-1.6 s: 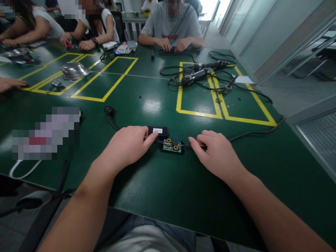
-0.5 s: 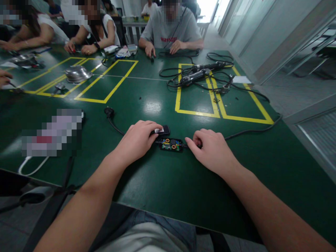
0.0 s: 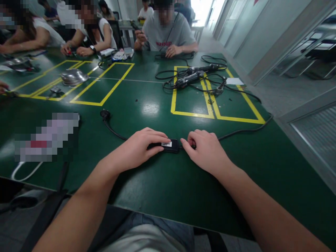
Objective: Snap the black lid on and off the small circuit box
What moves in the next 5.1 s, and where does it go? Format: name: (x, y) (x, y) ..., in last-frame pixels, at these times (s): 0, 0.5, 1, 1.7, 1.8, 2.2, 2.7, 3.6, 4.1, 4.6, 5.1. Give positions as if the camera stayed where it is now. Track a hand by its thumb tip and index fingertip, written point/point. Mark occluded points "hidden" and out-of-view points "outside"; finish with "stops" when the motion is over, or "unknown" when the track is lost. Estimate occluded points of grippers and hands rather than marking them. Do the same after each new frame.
left hand: (165, 149)/(173, 146) (165, 150)/(172, 146) (153, 139)/(163, 135) (153, 141)/(165, 139) (153, 142)/(165, 139) (153, 147)/(168, 139) (164, 151)/(170, 141) (161, 152)/(166, 141) stops
right hand: (182, 140)/(190, 148) (179, 141)/(188, 149) (181, 144)/(187, 149) (180, 144)/(186, 146) (181, 144)/(185, 144) (175, 148)/(172, 143) (173, 149)/(172, 143) stops

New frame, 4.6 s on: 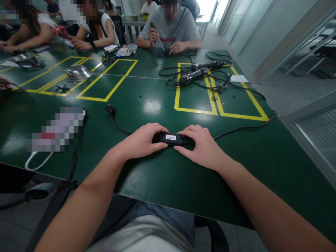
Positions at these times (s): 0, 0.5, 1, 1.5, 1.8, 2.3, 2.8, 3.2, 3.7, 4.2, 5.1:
black lid with white label: (171, 138) (171, 137) (171, 137) (167, 128) (158, 125) (158, 125) (158, 125) (158, 125) (161, 123) (170, 139) (159, 126)
left hand: (165, 145)/(168, 136) (165, 145)/(168, 136) (167, 143)/(170, 136) (163, 135)/(164, 125) (154, 130)/(154, 122) (159, 129)/(151, 135) (159, 128)/(149, 137) (161, 132)/(150, 138) (160, 128)/(163, 120) (169, 145)/(175, 136) (156, 128)/(154, 128)
right hand: (175, 146)/(175, 139) (175, 146)/(175, 138) (174, 145)/(175, 138) (174, 147)/(177, 138) (183, 136)/(184, 140) (183, 135)/(193, 147) (180, 134)/(195, 144) (179, 136)/(195, 146) (185, 133)/(193, 144) (185, 134)/(192, 143) (184, 133)/(193, 147)

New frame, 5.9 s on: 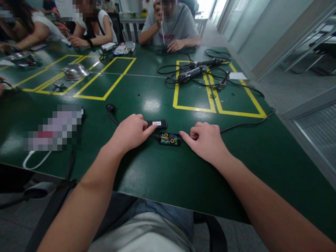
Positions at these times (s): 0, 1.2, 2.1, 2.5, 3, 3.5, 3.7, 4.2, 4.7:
black lid with white label: (156, 124) (168, 136) (170, 136) (163, 123) (158, 125) (158, 125) (158, 125) (158, 125) (171, 140)
small circuit box with power cord: (170, 139) (170, 142) (172, 142) (170, 140) (170, 140) (171, 142) (172, 142) (172, 142) (173, 145)
left hand: (156, 125)/(144, 137) (166, 141)/(173, 134) (169, 143)/(174, 135) (160, 128)/(160, 123) (161, 131)/(151, 136) (162, 130)/(154, 135) (163, 132)/(153, 135) (157, 129)/(161, 121) (171, 147)/(175, 138)

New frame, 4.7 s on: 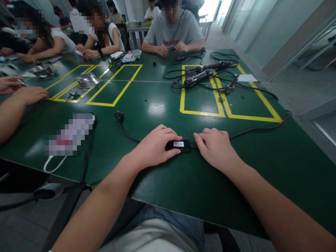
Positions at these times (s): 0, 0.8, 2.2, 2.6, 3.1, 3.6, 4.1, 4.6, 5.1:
black lid with white label: (179, 145) (174, 133) (167, 132) (167, 132) (179, 144) (179, 145) (173, 134) (164, 131) (164, 131)
left hand: (179, 151)/(183, 142) (172, 138)/(171, 131) (170, 139)/(158, 142) (166, 136)/(169, 125) (179, 151)/(185, 142) (177, 151)/(183, 143) (171, 139)/(171, 134) (168, 138)/(159, 144) (169, 135)/(159, 142)
right hand: (194, 135)/(196, 146) (190, 138)/(200, 150) (187, 138)/(205, 150) (190, 137)/(201, 148) (191, 137)/(200, 148) (189, 138)/(200, 148) stops

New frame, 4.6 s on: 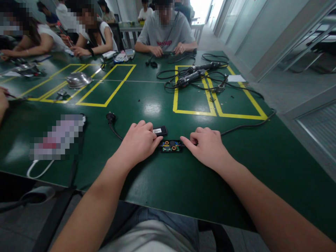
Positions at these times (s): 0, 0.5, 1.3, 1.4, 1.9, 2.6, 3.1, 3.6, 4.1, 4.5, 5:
black lid with white label: (158, 131) (158, 131) (163, 128) (168, 137) (172, 143) (169, 134) (161, 131) (161, 131) (160, 130) (175, 137) (173, 142)
left hand: (162, 138)/(153, 144) (163, 135)/(153, 142) (164, 135)/(168, 124) (169, 143)/(174, 132) (172, 150)/(178, 140) (168, 139)/(169, 131) (160, 131)/(153, 137) (160, 132)/(153, 139) (160, 134)/(161, 126) (172, 142)/(178, 132) (173, 147)/(177, 139)
right hand: (181, 137)/(194, 149) (181, 137)/(195, 149) (185, 135)/(193, 146) (184, 136)/(193, 146) (184, 136)/(192, 147) (184, 137)/(192, 146) (184, 137)/(192, 149) (183, 136)/(194, 149) (184, 137)/(192, 146) (187, 136)/(188, 143) (185, 136)/(189, 145)

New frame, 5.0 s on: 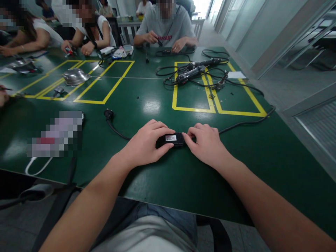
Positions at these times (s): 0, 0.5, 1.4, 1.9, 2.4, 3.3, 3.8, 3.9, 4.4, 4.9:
black lid with white label: (171, 139) (170, 140) (161, 129) (161, 129) (161, 129) (162, 128) (170, 139) (170, 139) (170, 142) (164, 128)
left hand: (171, 144)/(175, 136) (168, 146)/(174, 140) (159, 129)/(161, 127) (157, 130)/(148, 139) (158, 132)/(148, 140) (159, 133)/(163, 124) (166, 145)/(173, 138) (166, 146)/(172, 138) (166, 148)/(172, 140) (161, 134)/(163, 127)
right hand: (183, 134)/(187, 142) (182, 134)/(188, 142) (184, 132)/(186, 142) (181, 134)/(192, 147) (182, 133)/(196, 146) (180, 134)/(191, 144) (182, 134)/(188, 140) stops

